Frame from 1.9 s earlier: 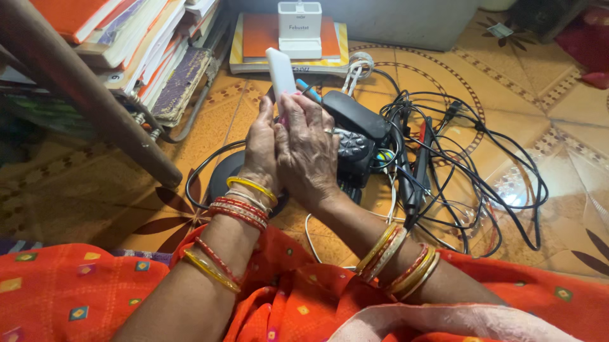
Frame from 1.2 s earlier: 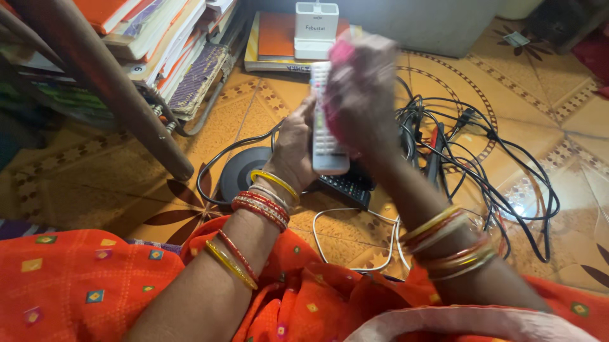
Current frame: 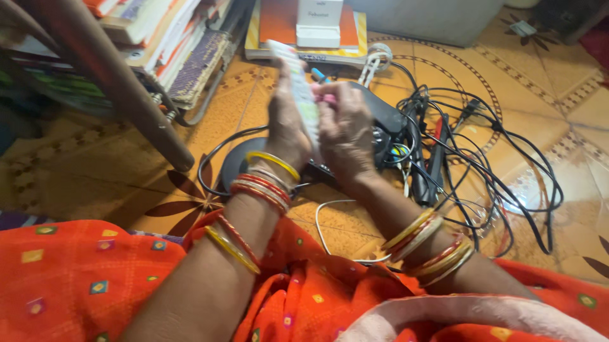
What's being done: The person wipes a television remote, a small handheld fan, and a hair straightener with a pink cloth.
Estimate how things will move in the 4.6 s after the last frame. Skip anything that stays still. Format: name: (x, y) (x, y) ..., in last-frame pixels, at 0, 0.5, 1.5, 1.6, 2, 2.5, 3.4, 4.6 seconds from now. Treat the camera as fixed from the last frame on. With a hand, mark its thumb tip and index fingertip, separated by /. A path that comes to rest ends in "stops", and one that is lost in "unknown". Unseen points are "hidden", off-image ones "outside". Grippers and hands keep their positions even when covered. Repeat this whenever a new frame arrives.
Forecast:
white remote control: (299, 95) (294, 88) (285, 82) (305, 80) (331, 133) (344, 132) (317, 124) (354, 117)
pink cloth: (327, 100) (326, 124) (306, 115) (301, 102) (333, 81) (350, 99) hidden (388, 64)
left hand: (278, 69)/(306, 70) (265, 65)/(292, 55) (249, 59)/(289, 55) (277, 68)/(315, 67) (316, 81)/(349, 78) (335, 82)/(362, 99) (307, 84)/(340, 87) (337, 92)/(366, 99)
right hand: (321, 95)/(319, 89) (328, 99)/(328, 97) (308, 99)/(307, 91) (296, 103)/(293, 92) (333, 76)/(341, 55) (361, 63)/(355, 54) (306, 89)/(304, 79) (366, 60)/(362, 54)

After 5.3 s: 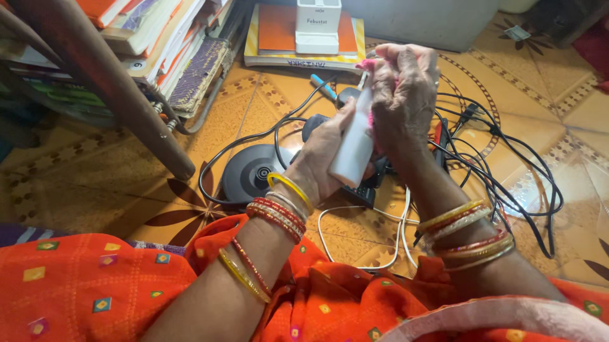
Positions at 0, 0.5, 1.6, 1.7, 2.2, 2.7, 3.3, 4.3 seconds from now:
white remote control: (360, 130) (357, 134) (344, 138) (354, 139) (364, 154) (332, 129) (341, 132) (311, 86)
pink cloth: (371, 90) (369, 103) (371, 78) (370, 99) (380, 117) (356, 86) (360, 66) (267, 94)
left hand: (346, 97)/(374, 115) (354, 106)/(374, 117) (339, 108)/(361, 118) (346, 112)/(365, 125) (359, 129)/(372, 126) (324, 104)/(344, 109) (334, 108)/(359, 112) (310, 114)/(306, 89)
right hand: (386, 60)/(378, 53) (374, 71)/(366, 66) (353, 86)/(347, 74) (364, 80)/(359, 70) (401, 68)/(391, 61) (349, 86)/(342, 71) (354, 88)/(346, 71) (270, 132)/(267, 95)

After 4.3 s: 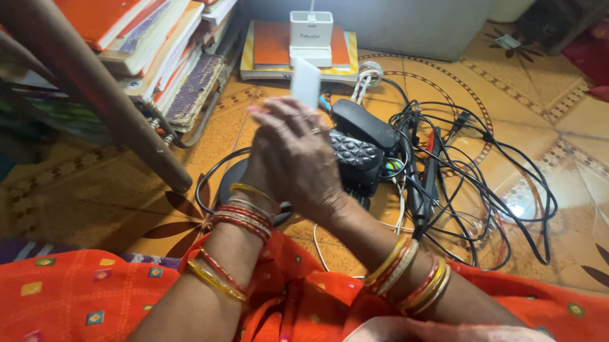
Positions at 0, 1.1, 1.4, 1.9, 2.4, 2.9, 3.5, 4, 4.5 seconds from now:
white remote control: (302, 100) (304, 99) (329, 141) (321, 142) (333, 101) (301, 106) (307, 106) (330, 103) (331, 142)
pink cloth: (257, 110) (276, 100) hidden hidden hidden (260, 119) hidden hidden hidden
left hand: (302, 126)/(297, 103) (285, 107)/(315, 105) (322, 113)/(343, 105) (318, 116)/(339, 108) (303, 112)/(329, 104) (299, 112)/(323, 101) (287, 113)/(317, 111) (303, 112)/(322, 106) (329, 114)/(350, 113)
right hand: (261, 146)/(257, 111) (277, 126)/(273, 105) (340, 90)/(329, 74) (317, 102)/(311, 88) (300, 107)/(293, 89) (270, 140)/(262, 117) (285, 125)/(278, 109) (298, 117)/(291, 101) (333, 95)/(327, 81)

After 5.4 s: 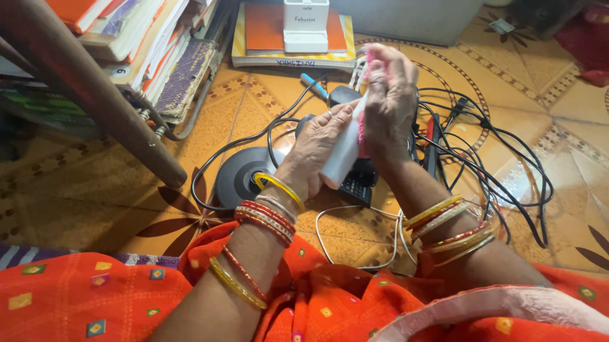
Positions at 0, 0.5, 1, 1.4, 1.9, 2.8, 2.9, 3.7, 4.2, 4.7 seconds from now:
white remote control: (350, 136) (338, 117) (306, 108) (301, 108) (332, 118) (320, 131) (329, 131) (335, 147) (344, 146) (349, 159)
pink cloth: (364, 109) (355, 121) (317, 146) (304, 154) (341, 123) (351, 148) (385, 125) (416, 113) (383, 103) (356, 96)
blue gooseneck lamp: (314, 85) (314, 85) (314, 85) (314, 85) (314, 85) (314, 85) (314, 85) (314, 85) (314, 85) (328, 84)
black oblong case: (344, 96) (344, 96) (344, 96) (344, 96) (344, 96) (344, 96) (344, 96) (371, 125) (364, 111) (364, 111)
left hand: (346, 111)/(362, 105) (328, 97)/(344, 102) (285, 93)/(304, 93) (282, 95)/(302, 97) (317, 105)/(333, 107) (306, 113)/(318, 116) (319, 119)/(325, 121) (329, 133)/(324, 124) (339, 141)/(327, 126) (347, 149)/(338, 131)
right hand: (376, 63)/(371, 51) (362, 85)/(354, 75) (325, 103)/(318, 101) (305, 115)/(313, 97) (339, 100)/(349, 84) (330, 119)/(332, 110) (359, 101)/(361, 90) (384, 126)/(371, 111) (348, 94)/(361, 86) (354, 112)/(367, 103)

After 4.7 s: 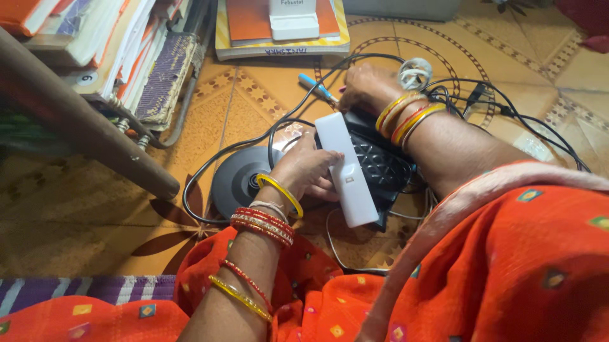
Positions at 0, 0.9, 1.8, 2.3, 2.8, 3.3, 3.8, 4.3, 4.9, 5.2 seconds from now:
white remote control: (345, 170) (341, 235) stops
pink cloth: (344, 90) (386, 121) (332, 124) (356, 124) (326, 130) (280, 123) (262, 143) (289, 151) (318, 159) (299, 176)
blue gooseneck lamp: (317, 87) (319, 97) (294, 126) (317, 81) (290, 174) (286, 198) hidden hidden (308, 164) hidden
black kettle base power cord: (273, 128) (278, 126) (263, 141) (269, 137) (266, 152) stops
left hand: (341, 154)/(330, 133) (291, 134)/(274, 117) (263, 253)/(261, 250) (265, 149)/(255, 153) (300, 119)/(320, 128) (294, 120)/(324, 112) (285, 131)/(325, 121) (330, 157)/(314, 126) (285, 113)/(328, 111) (270, 133)/(315, 113)
right hand: (344, 108)/(357, 97) (349, 120)/(340, 110) (326, 120)/(317, 110) (349, 106)/(334, 91) (312, 138)/(311, 121) (272, 122)/(266, 121) (259, 169)/(242, 149) (261, 139)/(247, 137) (291, 99)/(267, 109) (251, 158)/(242, 140)

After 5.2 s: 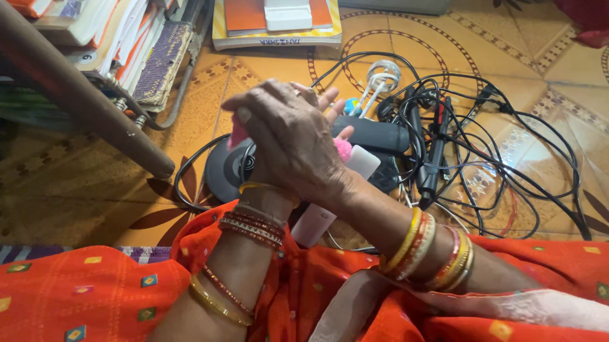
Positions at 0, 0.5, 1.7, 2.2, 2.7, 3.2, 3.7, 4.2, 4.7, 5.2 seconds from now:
pink cloth: (290, 141) (286, 137) (297, 117) (297, 121) (295, 120) (318, 157) (337, 64) (325, 84) (386, 124) (406, 123)
blue gooseneck lamp: hidden hidden (301, 124) (305, 131) (302, 131) (280, 128) (379, 10) (239, 103) outside (334, 9)
metal immersion heater rod: (380, 82) (380, 82) (380, 82) (380, 82) (380, 82) (380, 82) (380, 82) (380, 82) (371, 54) (365, 61)
left hand: (267, 109)/(308, 91) (278, 102)/(317, 84) (293, 100)/(327, 111) (298, 105)/(330, 115) (280, 101)/(320, 105) (238, 94)/(252, 97) (330, 115)/(335, 106) (306, 106)/(312, 98) (296, 48)/(316, 65) (371, 103)/(350, 50)
right hand: (249, 121)/(241, 108) (256, 110)/(253, 97) (298, 79)/(273, 71) (303, 91)/(276, 83) (295, 91)/(270, 85) (257, 103)/(253, 83) outside (338, 4)/(322, 1) (350, 72)/(345, 68) (363, 102)/(358, 73)

